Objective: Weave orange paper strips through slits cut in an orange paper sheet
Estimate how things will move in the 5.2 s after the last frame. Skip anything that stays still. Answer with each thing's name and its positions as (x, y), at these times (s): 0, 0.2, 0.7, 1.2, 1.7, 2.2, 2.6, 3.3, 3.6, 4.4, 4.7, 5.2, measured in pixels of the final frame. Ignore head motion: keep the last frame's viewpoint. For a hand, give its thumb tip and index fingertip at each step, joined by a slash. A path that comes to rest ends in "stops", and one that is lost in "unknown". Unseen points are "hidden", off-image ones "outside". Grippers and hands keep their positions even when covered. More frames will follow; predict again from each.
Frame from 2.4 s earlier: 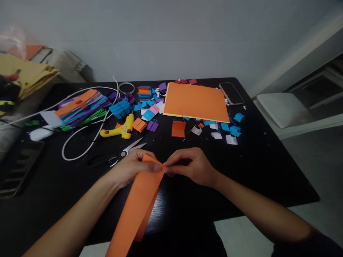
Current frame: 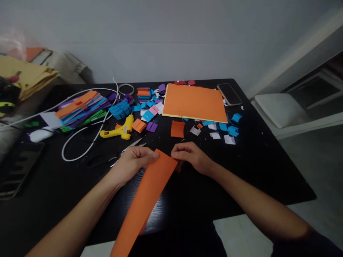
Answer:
creased orange paper sheet: (144, 199) (149, 204) (152, 142) (175, 177) (183, 180) (185, 182) (186, 185) (188, 187) (188, 187) (188, 187) (183, 182) (183, 183)
left hand: (164, 156)/(159, 163) (169, 163)/(163, 171) (131, 133)/(130, 137) (164, 154)/(158, 162) (168, 162)/(164, 168) (168, 161)/(164, 169) (164, 163)/(164, 154) (163, 165)/(167, 159) (164, 164)/(167, 159) (163, 160)/(161, 163) (161, 155)/(156, 164) (159, 155)/(155, 163)
right hand: (169, 156)/(173, 162) (163, 162)/(168, 164) (183, 141)/(187, 146) (164, 160)/(163, 159) (166, 155)/(167, 157) (166, 157)/(168, 155) (166, 157)/(168, 152) (165, 163)/(169, 153) (165, 164)/(169, 153) (164, 163)/(168, 154) (169, 151)/(171, 147) (170, 146)/(172, 147)

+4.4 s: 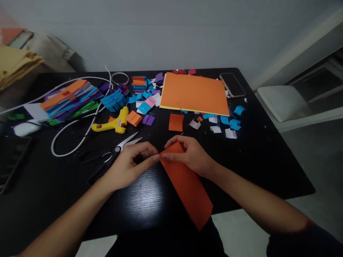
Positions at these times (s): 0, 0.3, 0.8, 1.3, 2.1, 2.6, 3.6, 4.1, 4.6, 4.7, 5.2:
creased orange paper sheet: (186, 183) (181, 178) (181, 179) (177, 173) (161, 173) (163, 179) (164, 208) (163, 215) (163, 175) stops
left hand: (160, 155)/(158, 158) (157, 150)/(153, 159) (156, 150)/(152, 158) (150, 147)/(146, 154) (134, 158)/(131, 165) (156, 204)/(161, 188) (151, 231)/(161, 225) (142, 209)/(152, 203) (149, 166)/(154, 165) (148, 165)/(153, 164) (151, 183)/(161, 169)
right hand: (161, 159)/(166, 149) (166, 145)/(168, 141) (168, 140)/(169, 141) (167, 143)/(169, 145) (182, 160)/(181, 160) (178, 199)/(170, 187) (181, 223)/(170, 224) (182, 200)/(170, 199) (175, 158)/(168, 162) (175, 158)/(168, 161) (173, 185)/(164, 182)

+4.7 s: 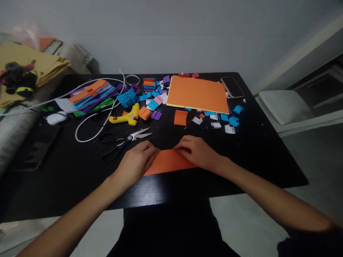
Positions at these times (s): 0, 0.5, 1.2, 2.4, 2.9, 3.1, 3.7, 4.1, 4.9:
left hand: (155, 152)/(159, 153) (158, 167)/(167, 156) (158, 168)/(166, 157) (144, 196)/(147, 178) (151, 180)/(158, 167) (152, 179)/(159, 169) (153, 178)/(159, 168) (172, 170)/(173, 173) (128, 175)/(126, 180)
right hand: (179, 148)/(173, 151) (177, 170)/(169, 168) (207, 169)/(197, 163) (178, 165)/(168, 153) (173, 167)/(164, 165) (161, 172)/(160, 176) (208, 162)/(208, 167) (185, 162)/(182, 167) (183, 163)/(181, 167)

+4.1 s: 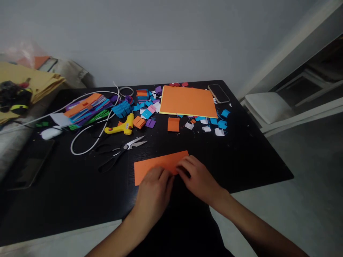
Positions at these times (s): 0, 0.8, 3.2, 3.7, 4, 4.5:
creased orange paper sheet: (163, 166) (163, 167) (161, 167) (157, 143) (161, 138) (166, 155)
left hand: (169, 175)/(169, 179) (125, 184)/(123, 190) unknown
right hand: (180, 167)/(177, 172) (179, 168)/(176, 172) (172, 166)/(171, 160) (169, 144)/(167, 143) (170, 137)/(162, 136) (172, 146)/(161, 142)

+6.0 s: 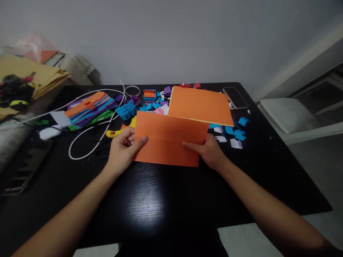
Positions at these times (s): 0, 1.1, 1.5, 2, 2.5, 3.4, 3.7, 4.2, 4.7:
creased orange paper sheet: (170, 139) (182, 181) (186, 189) (168, 169) (162, 185) (166, 179) (166, 184) (160, 192) (202, 177)
left hand: (149, 137)/(144, 137) (159, 147)/(163, 149) (169, 164)/(165, 167) (154, 152)/(148, 156) (164, 174)/(163, 177) (166, 169)/(164, 171) (164, 172)/(163, 174) (158, 176)/(161, 178) (157, 162)/(158, 165)
right hand: (182, 143)/(183, 134) (170, 163)/(167, 165) (165, 166)/(168, 167) (191, 161)/(194, 164) (184, 170)/(182, 170) (199, 154)/(201, 157) (178, 170)/(177, 172) (172, 174)/(170, 177) (208, 160)/(211, 163)

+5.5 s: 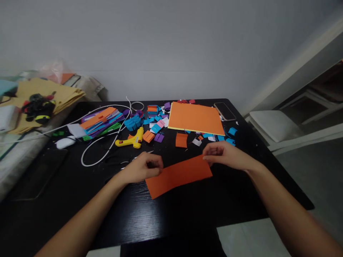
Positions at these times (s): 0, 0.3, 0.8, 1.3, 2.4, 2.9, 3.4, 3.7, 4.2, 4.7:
creased orange paper sheet: (178, 175) (173, 170) (158, 193) (164, 190) (176, 202) (176, 198) (178, 191) (180, 191) (175, 190) (175, 191)
left hand: (160, 172)/(158, 174) (167, 165)/(164, 173) (173, 166)/(172, 163) (167, 159)/(164, 147) (172, 164)/(171, 170) (170, 161)/(169, 166) (167, 158)/(168, 158) (167, 167)/(170, 159) (169, 186)/(166, 165) (168, 186)/(164, 166)
right hand: (200, 160)/(202, 159) (194, 160)/(197, 151) (179, 159)/(181, 158) (174, 157)/(172, 157) (173, 165)/(172, 168) (174, 160)/(173, 163) (178, 157)/(173, 153) (180, 171)/(172, 160) (179, 175)/(176, 161) (180, 175)/(177, 160)

